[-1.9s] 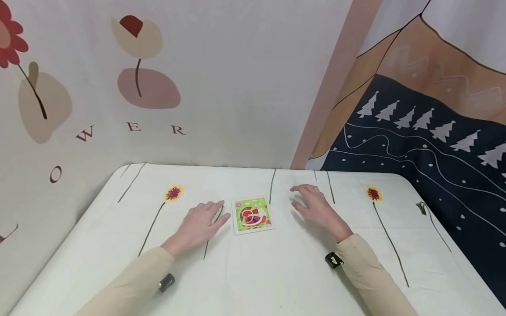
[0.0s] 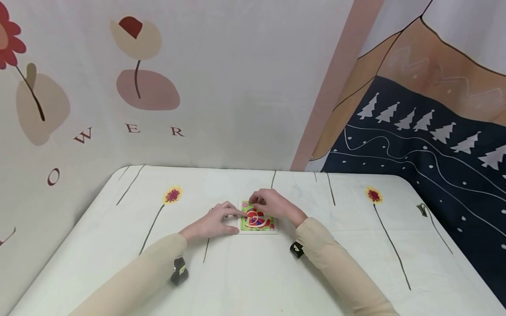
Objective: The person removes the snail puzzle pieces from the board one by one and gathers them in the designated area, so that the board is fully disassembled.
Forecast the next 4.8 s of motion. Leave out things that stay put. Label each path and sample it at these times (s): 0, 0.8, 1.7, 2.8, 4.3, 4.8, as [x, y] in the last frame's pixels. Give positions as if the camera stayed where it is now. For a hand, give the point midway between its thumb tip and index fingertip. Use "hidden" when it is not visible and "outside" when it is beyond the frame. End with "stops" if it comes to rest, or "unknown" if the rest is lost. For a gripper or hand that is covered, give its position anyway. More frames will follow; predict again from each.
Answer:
green puzzle piece with pink flower: [246, 205] [245, 205] [247, 204] [251, 202] [279, 203] [287, 204]
right hand: [244, 205] [237, 204] [239, 204] [245, 200] [275, 199] [283, 199]

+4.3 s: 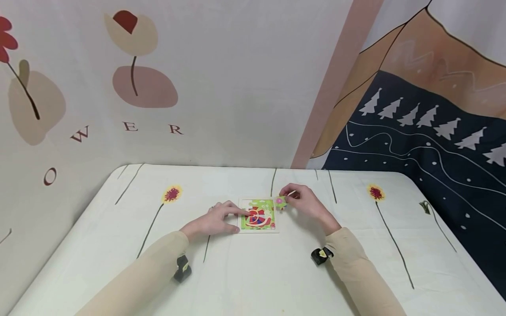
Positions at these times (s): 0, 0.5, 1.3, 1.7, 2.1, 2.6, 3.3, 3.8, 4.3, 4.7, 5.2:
green puzzle piece with pink flower: [280, 202] [288, 202] [293, 202] stops
right hand: [276, 197] [284, 197] [288, 197] [288, 197] [289, 197] [286, 198] [270, 199] [259, 202] [248, 203] stops

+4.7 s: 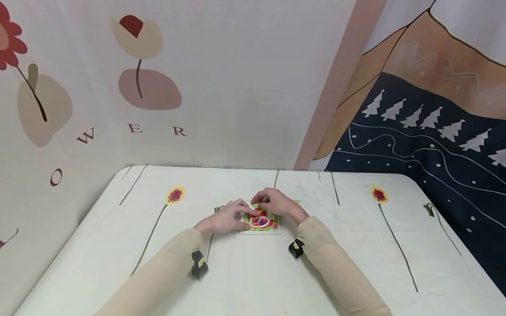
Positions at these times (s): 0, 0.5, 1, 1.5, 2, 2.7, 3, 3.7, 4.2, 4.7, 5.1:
green edge puzzle piece: [258, 206] [258, 205] [259, 204] [259, 205] [261, 204] [268, 203] [271, 204] [285, 204] [295, 202] [302, 203] [306, 204]
right hand: [248, 205] [250, 206] [251, 204] [252, 202] [254, 201] [262, 199] [266, 201] [279, 199] [289, 198] [296, 198] [300, 199]

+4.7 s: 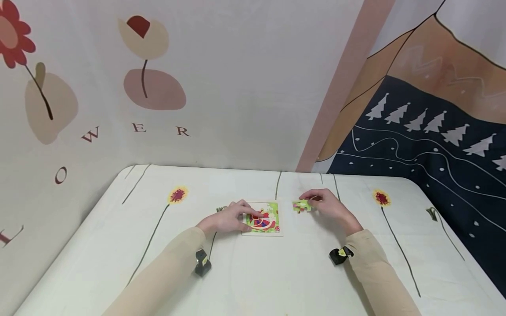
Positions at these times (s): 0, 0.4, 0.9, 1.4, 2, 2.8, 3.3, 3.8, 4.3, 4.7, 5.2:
left hand: [250, 224] [250, 224] [250, 224] [250, 224] [250, 224] [258, 219] [261, 220] stops
right hand: [298, 200] [303, 201] [302, 201] [302, 202] [303, 201] [293, 201] [281, 201] [267, 202] stops

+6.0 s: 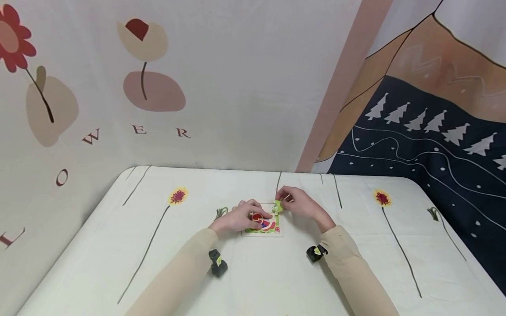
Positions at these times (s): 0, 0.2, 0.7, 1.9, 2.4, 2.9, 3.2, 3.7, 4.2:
green corner puzzle piece: [278, 207] [281, 208] [291, 208] [315, 209] [321, 208] stops
right hand: [273, 202] [275, 203] [285, 203] [308, 203] [314, 202] stops

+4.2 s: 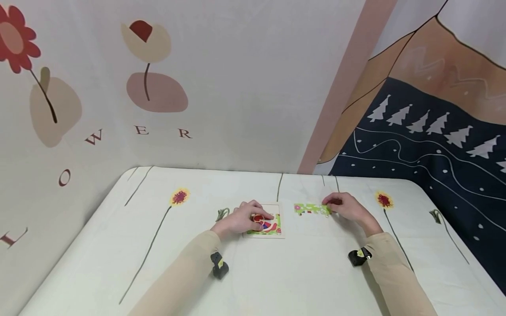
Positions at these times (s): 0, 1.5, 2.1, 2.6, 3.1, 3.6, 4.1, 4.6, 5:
green and red puzzle piece: [276, 219] [276, 219] [276, 219] [275, 219] [275, 218] [275, 218] [282, 218] [291, 216] [300, 216]
right hand: [319, 205] [286, 210] [274, 215] [272, 216] [272, 215] [272, 215] [280, 212] [290, 211] [299, 212]

